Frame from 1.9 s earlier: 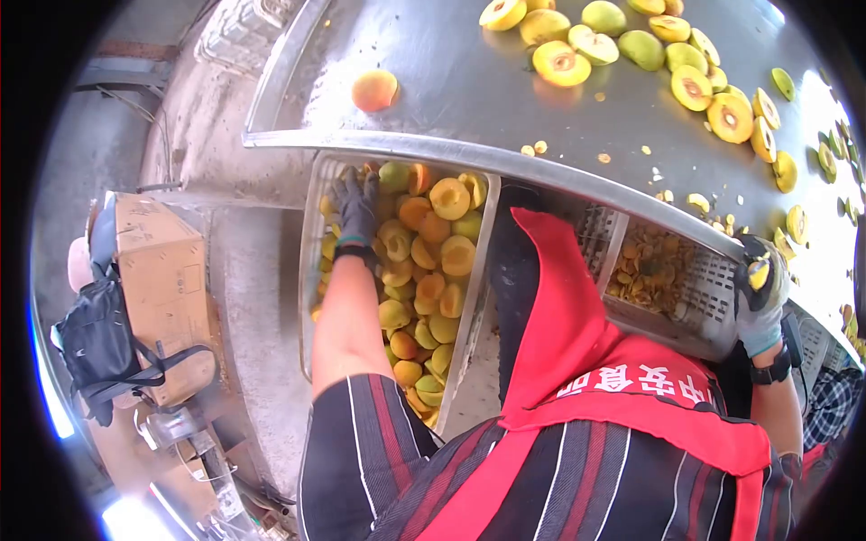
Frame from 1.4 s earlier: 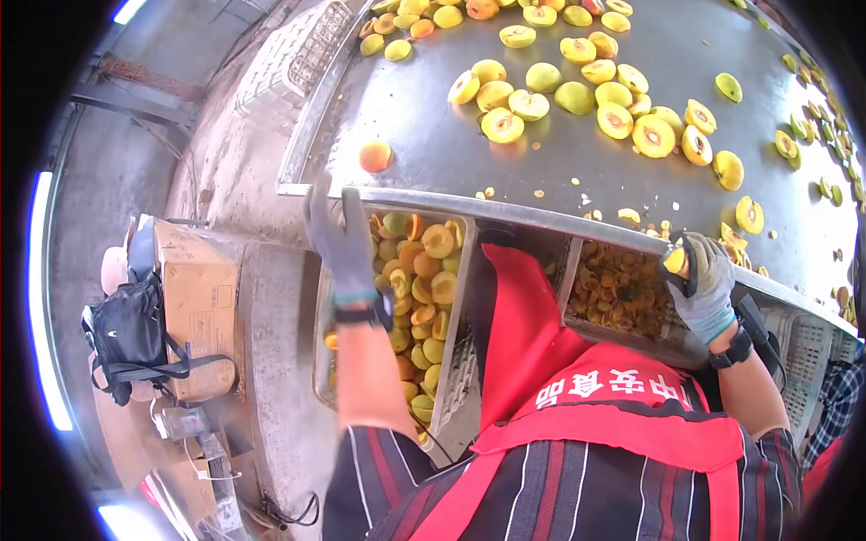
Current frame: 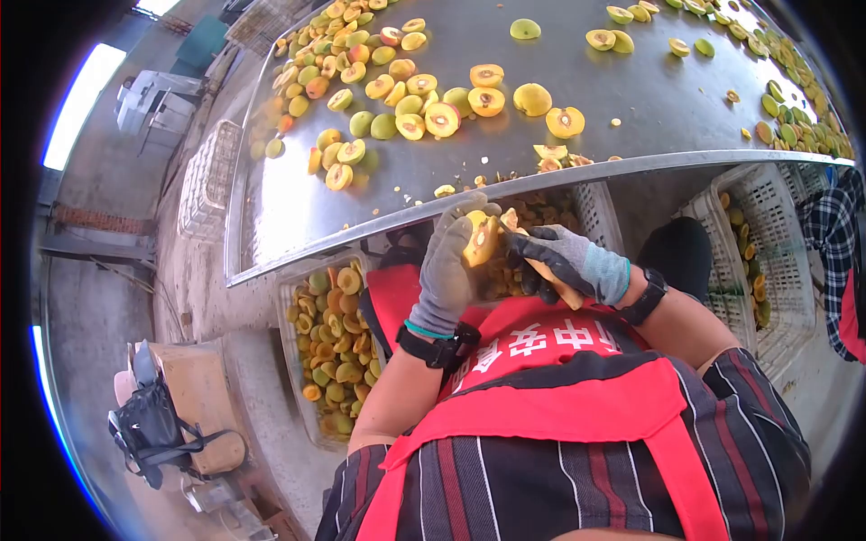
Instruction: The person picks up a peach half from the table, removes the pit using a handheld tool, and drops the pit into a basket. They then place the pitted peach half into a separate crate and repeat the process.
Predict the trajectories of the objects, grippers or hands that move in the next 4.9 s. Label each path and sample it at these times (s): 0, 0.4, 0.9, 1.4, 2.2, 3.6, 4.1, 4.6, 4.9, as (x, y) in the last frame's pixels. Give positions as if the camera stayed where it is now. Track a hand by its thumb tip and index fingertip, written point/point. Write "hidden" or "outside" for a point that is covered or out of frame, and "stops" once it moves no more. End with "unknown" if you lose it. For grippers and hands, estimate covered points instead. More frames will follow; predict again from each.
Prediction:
wooden-handled pitting tool: (539, 260) (529, 250) (508, 251) (531, 288) (538, 282) (554, 260) (532, 255) (510, 251) (506, 252)
orange-yellow peach half: (479, 238) (480, 243) (483, 237) (494, 246) (492, 223) hidden hidden hidden hidden
yellow peach half: (338, 177) (338, 177) (338, 177) (338, 177) (338, 177) (389, 179) (471, 240) stops
left hand: (459, 220)/(480, 200) (462, 221)/(484, 205) (461, 209)/(483, 200) (486, 216)/(503, 215) (471, 199)/(494, 185) (378, 174)/(382, 155) (448, 221)/(486, 208) (453, 225)/(480, 201) (451, 223)/(478, 203)
right hand: (513, 247)/(515, 259) (506, 246)/(515, 262) (489, 261)/(492, 268) (491, 284)/(504, 300) (504, 240)/(509, 279) (529, 240)/(532, 263) (510, 247)/(506, 263) (499, 266)/(493, 232) (492, 272)/(490, 245)

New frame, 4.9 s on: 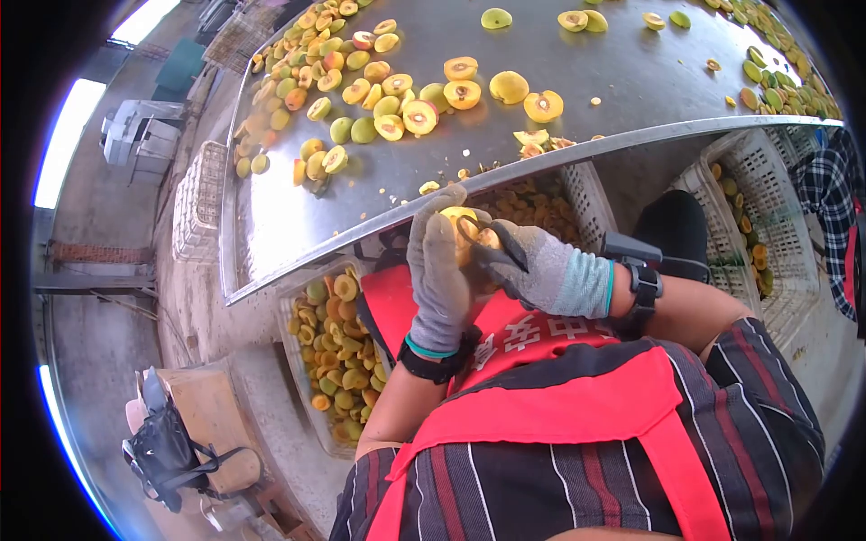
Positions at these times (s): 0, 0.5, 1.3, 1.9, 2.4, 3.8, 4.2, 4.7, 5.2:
wooden-handled pitting tool: (491, 242) (502, 261) (525, 280) (571, 244) (544, 248) (498, 252) (494, 252) (508, 274) (527, 256)
yellow peach half: (460, 230) (467, 224) (480, 224) (332, 338) hidden hidden hidden hidden hidden
greenish-yellow peach half: (334, 158) (334, 158) (334, 158) (334, 158) (348, 164) (461, 241) (469, 235) (488, 230) (382, 251)
left hand: (430, 219)/(458, 195) (453, 205)/(473, 196) (461, 198)/(496, 201) (315, 310)/(315, 297) (354, 173)/(340, 151) (444, 237)/(469, 213) (439, 207)/(474, 206) (472, 202)/(503, 213) (344, 236)/(381, 219)
right hand: (478, 263)/(474, 237) (471, 270)/(479, 276) (477, 253)/(493, 293) (551, 214)/(557, 258) (526, 221)/(534, 260) (495, 280)/(506, 251) (486, 287)/(485, 261) (489, 306)/(503, 310) (515, 267)/(520, 281)

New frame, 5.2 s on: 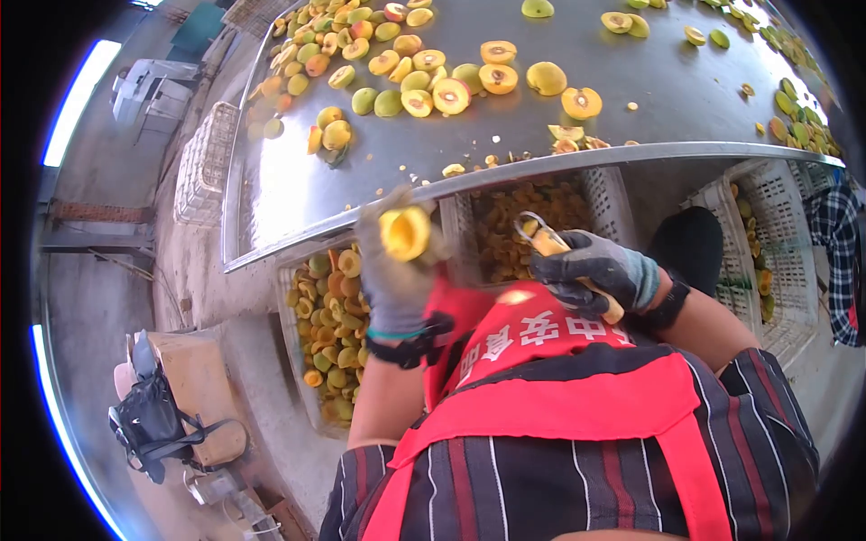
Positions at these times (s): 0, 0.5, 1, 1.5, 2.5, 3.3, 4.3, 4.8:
wooden-handled pitting tool: (562, 257) (566, 225) (558, 222) (551, 246) (542, 260) (590, 253) (563, 223) (545, 220)
red-blushed peach half: (314, 139) (314, 139) (381, 134) (490, 206) (512, 235) (409, 232) hidden hidden
large yellow peach half: (337, 135) (337, 135) (337, 135) (337, 135) (337, 135) (337, 135) (436, 179) (471, 196)
left hand: (365, 213)/(406, 198) (316, 135)/(297, 127) (387, 147)/(378, 117) (484, 183)/(504, 167) (517, 200)/(535, 218) (384, 212)/(410, 203) (409, 180)/(446, 141) (422, 199)/(468, 164)
right hand: (548, 267)/(550, 281) (551, 235)/(555, 241) (545, 226)/(546, 237) (524, 234)/(504, 205) (523, 279)/(529, 280) (570, 219)/(578, 268) (542, 229)/(540, 237) (520, 220)/(522, 226)

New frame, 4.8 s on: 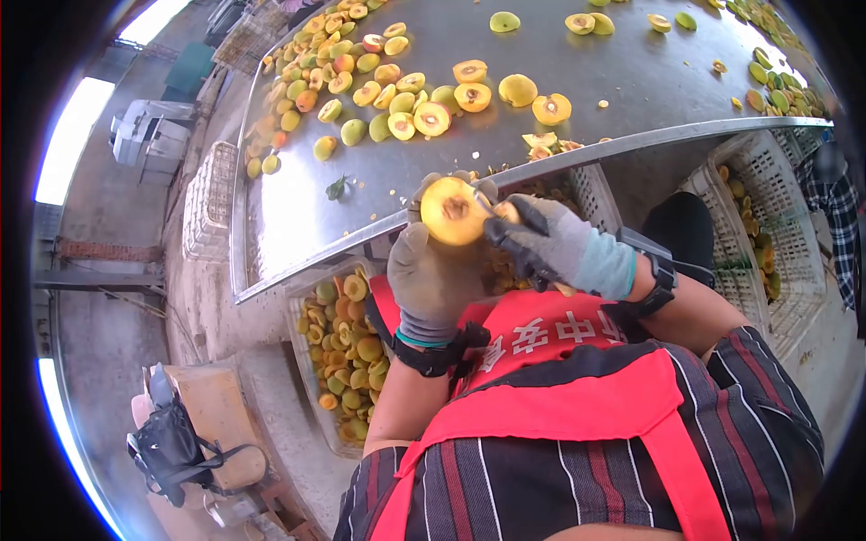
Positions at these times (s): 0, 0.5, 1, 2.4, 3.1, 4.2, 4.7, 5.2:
wooden-handled pitting tool: (514, 223) (498, 226) (491, 245) (526, 289) (535, 243) (527, 234) (517, 238) (515, 259)
large yellow peach half: (453, 211) (449, 233) (466, 233) (460, 212) hidden hidden hidden hidden
yellow peach half with reddish center: (432, 119) (432, 119) (432, 119) (432, 119) (432, 119) (480, 239) (479, 237) (491, 241)
left hand: (398, 217)/(438, 181) (396, 228)/(465, 206) (424, 209)/(459, 196) (405, 192)/(461, 172) (393, 142)/(369, 118) (468, 254)/(477, 210) (462, 234)/(475, 199) (478, 216)/(498, 213)
right hand: (488, 225)/(495, 232) (488, 250)/(501, 225) (481, 274)/(478, 240) (492, 284)/(488, 300) (524, 237)/(550, 270) (512, 238)/(513, 247) (504, 251)/(518, 258) (493, 282)/(494, 262)

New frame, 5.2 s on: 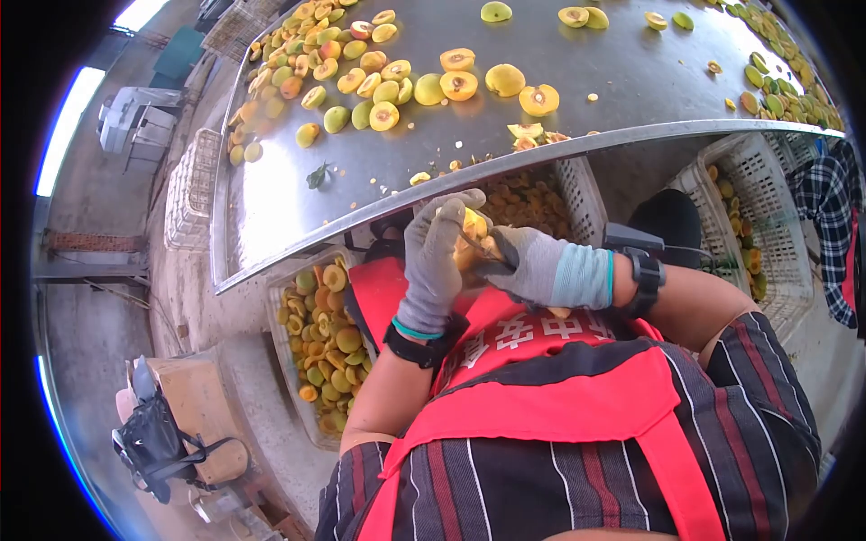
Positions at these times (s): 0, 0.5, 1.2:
wooden-handled pitting tool: (495, 252) (522, 276) (584, 221)
left hand: (457, 206)/(479, 203) (471, 198)/(494, 193) (362, 218)/(350, 193)
right hand: (471, 275)/(473, 254) (482, 268)/(483, 289) (569, 186)/(549, 216)

